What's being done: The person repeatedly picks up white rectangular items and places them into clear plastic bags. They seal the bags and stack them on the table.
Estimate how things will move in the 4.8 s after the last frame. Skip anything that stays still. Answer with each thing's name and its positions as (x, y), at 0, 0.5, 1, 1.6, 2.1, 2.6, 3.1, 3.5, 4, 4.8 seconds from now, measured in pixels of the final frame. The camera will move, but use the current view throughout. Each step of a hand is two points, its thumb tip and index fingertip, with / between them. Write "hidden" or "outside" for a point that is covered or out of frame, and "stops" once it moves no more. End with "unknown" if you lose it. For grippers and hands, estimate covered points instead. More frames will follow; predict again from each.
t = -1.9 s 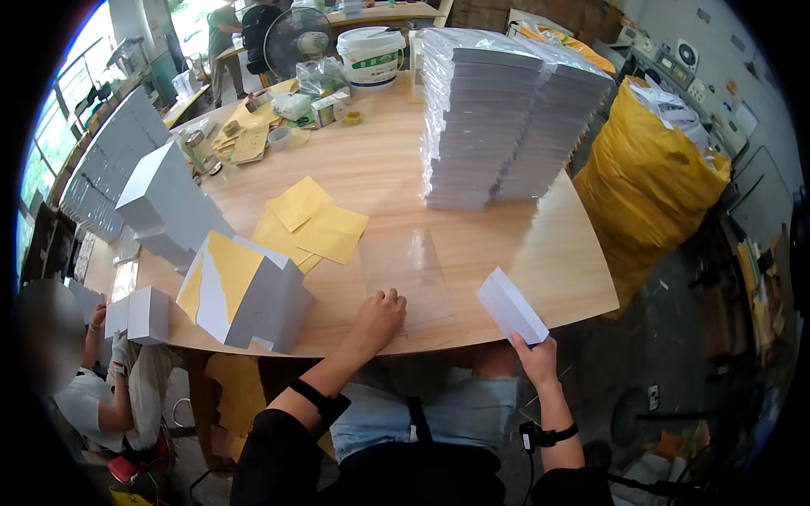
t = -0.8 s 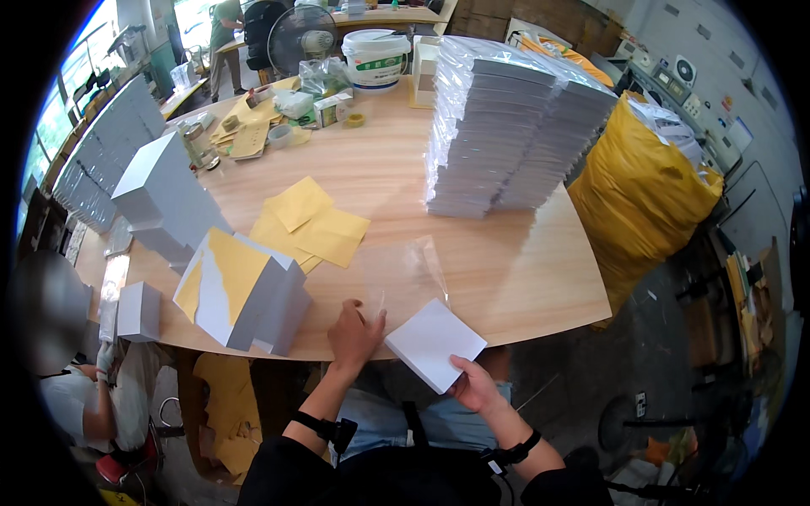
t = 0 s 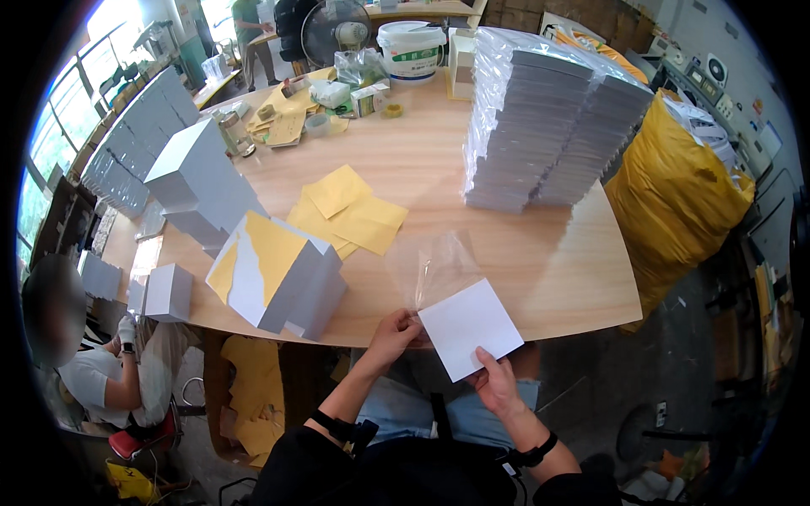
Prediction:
white paper stack: (471, 329) (460, 340) (453, 338) (448, 333) (459, 333) (447, 324) stops
clear plastic bag: (437, 273) (442, 277) (436, 276) (438, 307) (459, 328) (446, 327) stops
left hand: (422, 325)/(427, 316) (433, 311)/(441, 306) (431, 322)/(437, 318) (430, 340)/(438, 338) (440, 360)/(446, 357) (424, 362)/(431, 366) (406, 354)/(416, 367) (451, 378)/(448, 372) (474, 389)/(472, 383) (398, 369)/(410, 357)
right hand: (481, 350)/(476, 338) (465, 363)/(457, 352) (457, 362)/(453, 350) (455, 362)/(443, 367) (466, 361)/(444, 367) (477, 374)/(474, 385) (472, 359)/(470, 374) (474, 377)/(459, 383) (486, 359)/(466, 371) (475, 375)/(471, 361)

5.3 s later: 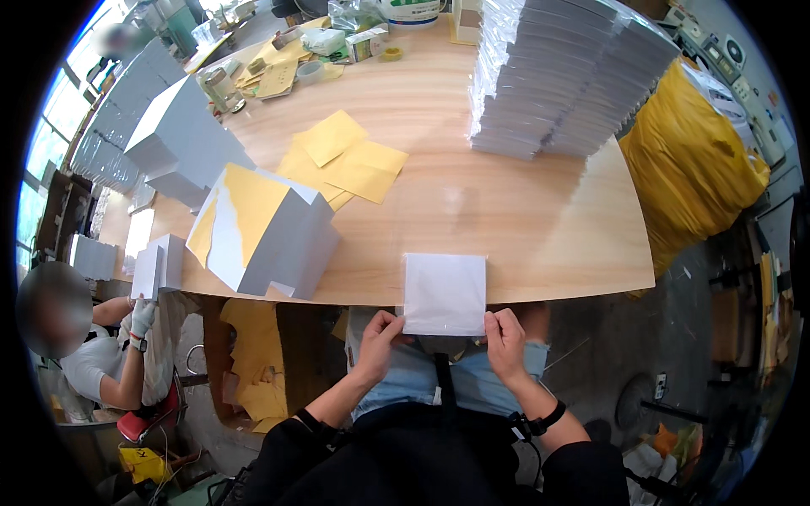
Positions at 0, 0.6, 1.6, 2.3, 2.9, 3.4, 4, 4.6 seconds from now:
white paper stack: (444, 295) (446, 289) (536, 265) (539, 266) (551, 274) stops
clear plastic bag: (444, 295) (446, 289) (536, 265) (539, 266) (551, 274) stops
torn yellow paper sheet: (253, 206) (253, 206) (253, 206) (254, 206) (253, 205) (253, 205) (253, 206) (237, 187)
left hand: (400, 319)/(399, 324) (396, 297)/(422, 320) (423, 304)/(415, 294) (242, 291)/(214, 251) (239, 292)/(211, 253) (237, 290)/(212, 251) (236, 289)/(212, 252) (214, 270)/(203, 239)
right hand: (486, 316)/(488, 323) (490, 298)/(465, 316) (574, 272)/(572, 284) (556, 255)/(557, 267) (433, 262)/(444, 267) (425, 267)/(434, 274) (415, 275)/(426, 279) (259, 225)/(269, 225)

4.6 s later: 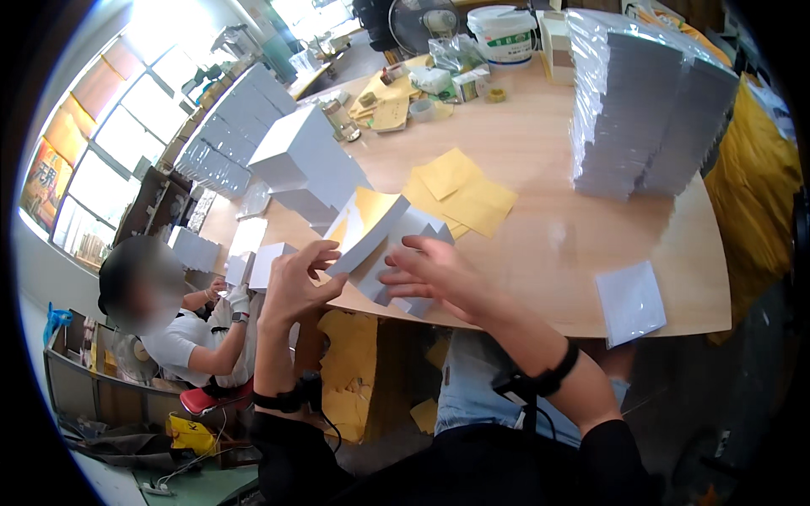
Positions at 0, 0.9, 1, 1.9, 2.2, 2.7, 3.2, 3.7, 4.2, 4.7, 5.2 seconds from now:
white paper stack: (367, 230) (513, 301) (533, 313) (570, 290) (605, 259) (605, 275) (644, 284) (652, 297) (646, 298) (650, 302) (664, 327)
torn yellow paper sheet: (371, 210) (534, 270) (552, 286) (463, 195) (466, 190) (466, 190) (466, 190) hidden hidden hidden hidden
yellow paper sheet: hidden hidden hidden hidden hidden (589, 299) (507, 196) (432, 195) stops
left hand: (343, 277)/(334, 250) (511, 274)/(515, 246) (539, 316)/(546, 264) (468, 196)/(473, 201) (551, 243)/(576, 252) (588, 288)/(591, 287) (493, 218)/(497, 219) (619, 282)/(629, 246) (623, 296)/(630, 278) (601, 299)/(594, 271) (614, 321)/(613, 306)
right hand: (397, 244)/(398, 246) (552, 289)/(538, 263) (569, 304)/(553, 278) (598, 312)/(591, 282) (629, 294)/(615, 274) (627, 309)/(608, 289) (654, 321)/(667, 287) (657, 327)/(666, 305) (640, 318)/(657, 293) (658, 324)/(664, 313) (673, 346)/(672, 332)

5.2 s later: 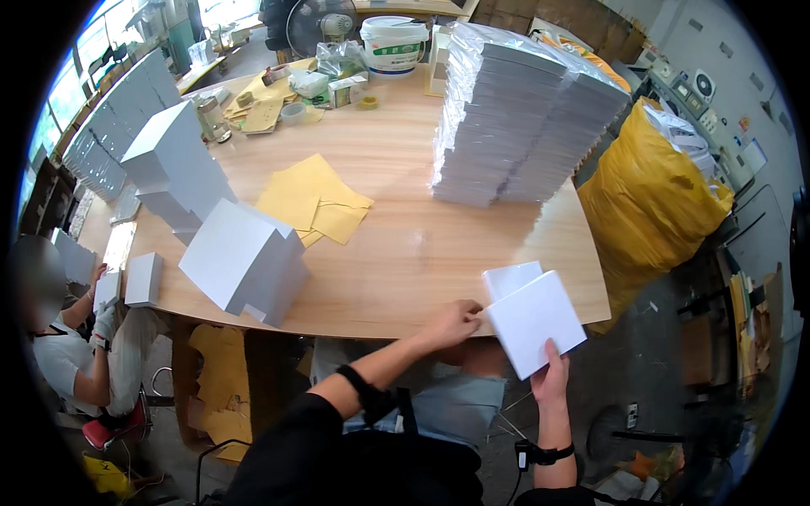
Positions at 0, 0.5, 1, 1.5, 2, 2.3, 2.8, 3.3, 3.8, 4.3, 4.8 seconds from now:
white paper stack: (535, 324) (414, 356) (414, 358) (411, 360) (403, 357) (406, 338) (413, 333) (428, 332) (422, 326) (411, 334) (411, 334)
clear plastic bag: (390, 272) (393, 270) (394, 268) (393, 268) (394, 272) (397, 274) (387, 267) (390, 275) (389, 276) (398, 294) (405, 309)
left hand: (480, 321)/(477, 306) (374, 300)/(371, 293) (378, 306)/(375, 297) (371, 310)/(370, 300) (372, 304)/(370, 295) (366, 305)/(367, 294) (353, 300)/(345, 290) (369, 323)/(372, 319) (379, 328)/(393, 321) (388, 317)/(395, 312) (396, 341)/(401, 334)
right hand: (547, 341)/(544, 327) (434, 359)/(426, 354) (436, 359)/(424, 354) (432, 360)/(419, 355) (426, 353)/(413, 351) (428, 347)/(418, 341) (434, 343)/(427, 335) (442, 347)/(443, 336) (439, 347)/(433, 337) (416, 357)/(409, 357) (421, 366)/(402, 373)

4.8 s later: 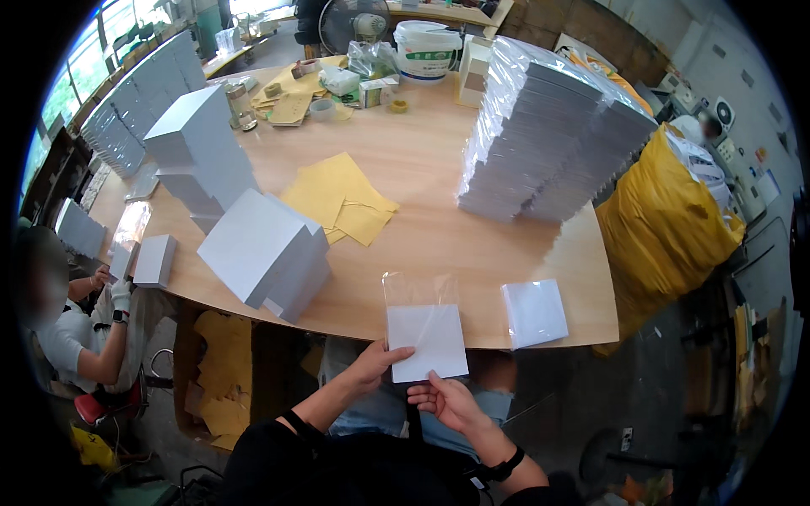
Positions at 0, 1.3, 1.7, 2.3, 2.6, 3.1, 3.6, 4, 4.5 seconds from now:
white paper stack: (427, 343) (404, 318) (403, 314) (411, 314) (409, 316) (390, 308) stops
clear plastic bag: (423, 318) (404, 324) (402, 320) (411, 318) (408, 320) (389, 313) stops
left hand: (411, 348)/(416, 342) (369, 346)/(376, 361) (368, 352)/(356, 346) (372, 348)/(363, 345) (382, 351)/(371, 347) (348, 342)/(339, 343) (420, 376)/(419, 370) (423, 383)/(420, 375) (408, 379)/(408, 375)
right hand: (434, 374)/(413, 380) (436, 356)/(434, 370) (426, 361)/(443, 357) (430, 356)/(444, 352) (430, 361)/(433, 357) (422, 354)/(412, 357) (433, 373)/(418, 374) (442, 364)/(422, 372) (454, 358)/(422, 375)

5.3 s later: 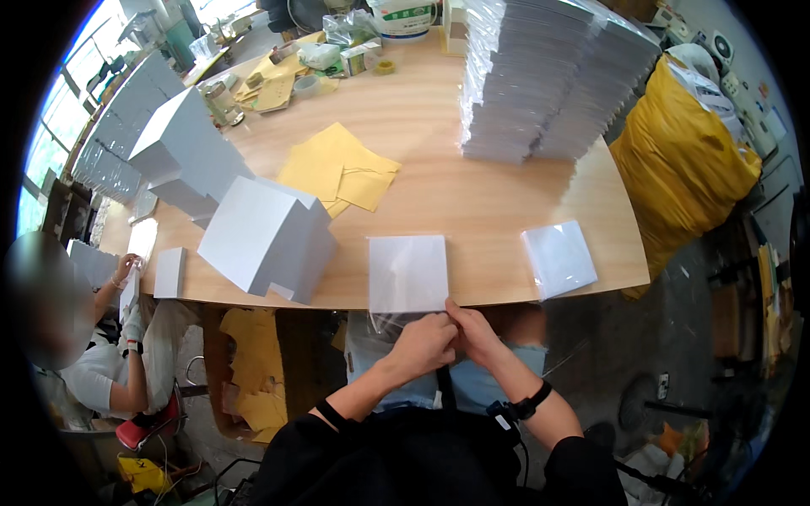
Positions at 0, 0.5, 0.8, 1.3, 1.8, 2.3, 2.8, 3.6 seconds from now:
white paper stack: (408, 273) (407, 277) (404, 277) (407, 295) (412, 296) (560, 247) (558, 253) (558, 243)
clear plastic bag: (408, 278) (407, 285) (404, 283) (407, 295) (412, 296) (560, 247) (558, 253) (558, 243)
left hand: (449, 346)/(448, 340) (238, 378)/(238, 372) (362, 333)/(363, 314) (369, 321)/(371, 325) (360, 301)/(384, 315) (519, 273)/(508, 295) (543, 275)/(526, 281) (254, 374)/(258, 373)
right hand: (455, 302)/(437, 314) (455, 304)/(449, 310) (459, 325)/(452, 314) (456, 312)/(453, 321) (460, 302)/(440, 308) (589, 248)/(585, 253) (582, 247)/(578, 250) (603, 228)/(608, 223)

